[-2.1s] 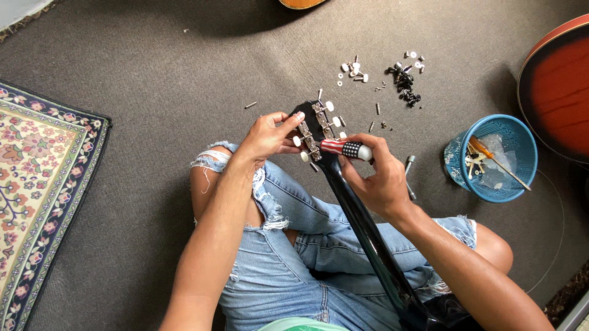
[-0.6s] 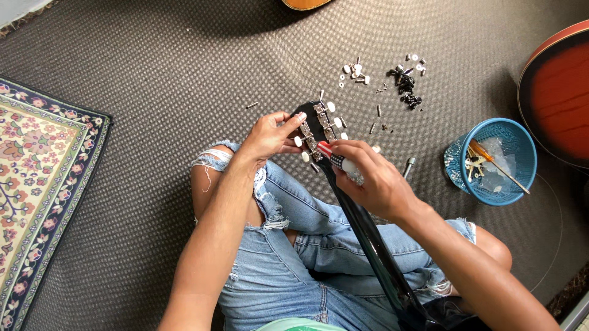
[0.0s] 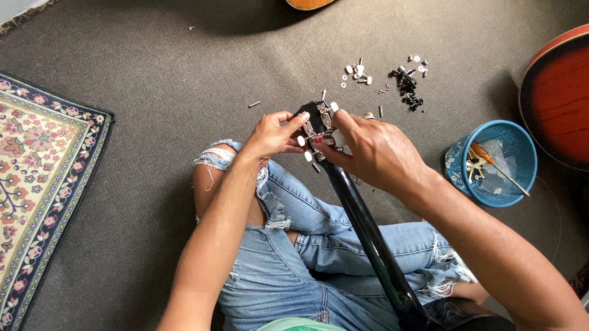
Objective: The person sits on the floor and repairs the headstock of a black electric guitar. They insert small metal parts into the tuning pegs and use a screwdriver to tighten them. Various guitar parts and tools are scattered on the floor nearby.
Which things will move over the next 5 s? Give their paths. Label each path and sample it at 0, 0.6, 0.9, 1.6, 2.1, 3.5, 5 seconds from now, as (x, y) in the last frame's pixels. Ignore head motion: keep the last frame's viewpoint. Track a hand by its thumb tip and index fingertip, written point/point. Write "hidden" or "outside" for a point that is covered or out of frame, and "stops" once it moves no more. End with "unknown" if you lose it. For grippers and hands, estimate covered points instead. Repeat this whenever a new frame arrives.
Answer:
black guitar: (371, 239) (371, 239) (371, 240) (369, 238) (370, 238) (369, 239) (383, 261)
right hand: (323, 150)/(335, 129) (327, 153)/(325, 134) (326, 147)/(326, 126) (320, 138)/(328, 124) (314, 149)/(330, 131) (316, 141)/(323, 123) (327, 132)/(336, 130)

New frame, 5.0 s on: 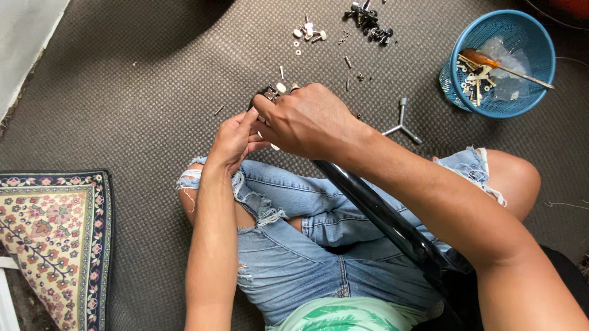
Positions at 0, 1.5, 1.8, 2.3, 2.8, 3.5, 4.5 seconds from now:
left hand: (257, 106)/(264, 120) (264, 120)/(268, 122) (266, 123)/(268, 122) (265, 116)/(268, 121) (266, 117)/(267, 123) (264, 122)/(265, 128) (261, 126)/(265, 123)
right hand: (259, 123)/(270, 115) (249, 131)/(260, 122) (249, 135)/(256, 123) (250, 126)/(261, 122) (255, 131)/(262, 119) (254, 125)/(260, 113) (249, 139)/(258, 115)

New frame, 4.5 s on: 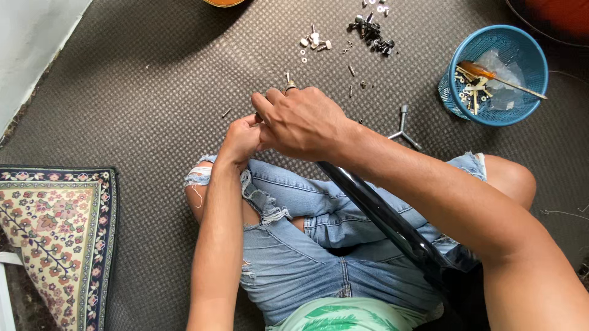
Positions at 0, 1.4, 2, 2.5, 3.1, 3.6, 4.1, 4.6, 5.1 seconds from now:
black guitar: (387, 222) (370, 211) stops
left hand: (268, 126)/(271, 124) (254, 109)/(261, 118) stops
right hand: (259, 134)/(269, 112) (273, 127)/(266, 102) (280, 126)/(276, 103) (265, 132)/(275, 114) (253, 130)/(261, 109) (262, 128)/(254, 99) (266, 131)/(270, 107) (259, 128)/(264, 104) (256, 125)/(257, 103)

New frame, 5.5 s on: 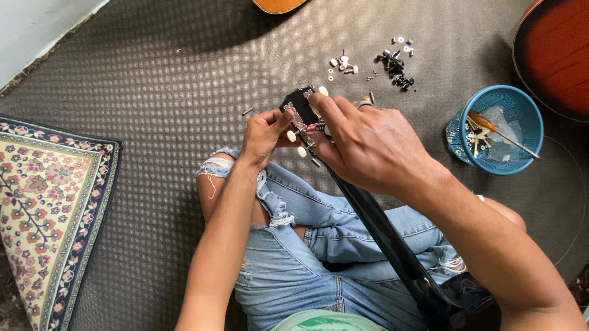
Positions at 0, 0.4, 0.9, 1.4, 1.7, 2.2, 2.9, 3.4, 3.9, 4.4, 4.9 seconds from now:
left hand: (291, 113)/(290, 126) (291, 113)/(289, 127) (289, 112)/(290, 126) (290, 113)/(289, 125) (290, 112)/(290, 125) (289, 113)/(289, 124) (297, 115)/(304, 118) (296, 115)/(307, 125) (295, 115)/(298, 137) (293, 114)/(295, 138) (294, 115)/(292, 138)
right hand: (311, 133)/(315, 104) (312, 132)/(319, 119) (308, 141)/(312, 107) (310, 130)/(320, 108) (310, 134)/(315, 110) (311, 130)/(321, 111) (312, 139)/(311, 114) (319, 139)/(319, 113) (306, 138)/(322, 128) (312, 140)/(325, 129) (303, 135)/(327, 124)

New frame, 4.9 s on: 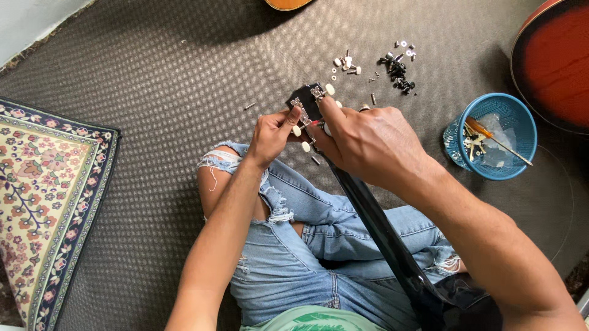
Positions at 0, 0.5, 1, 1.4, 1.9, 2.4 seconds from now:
stars-and-stripes screwdriver: (323, 125) (325, 123) (326, 124) (333, 124) (354, 118) (370, 156)
left hand: (299, 110)/(296, 134) (299, 111)/(299, 134) (299, 109)/(296, 134) (299, 112)/(292, 137) (299, 106)/(305, 128) (278, 114)/(280, 130)
right hand: (311, 128)/(334, 119) (312, 129)/(333, 110) (317, 133)/(337, 114) (327, 130)/(346, 117) (349, 124)/(362, 108) (376, 166)/(376, 153)

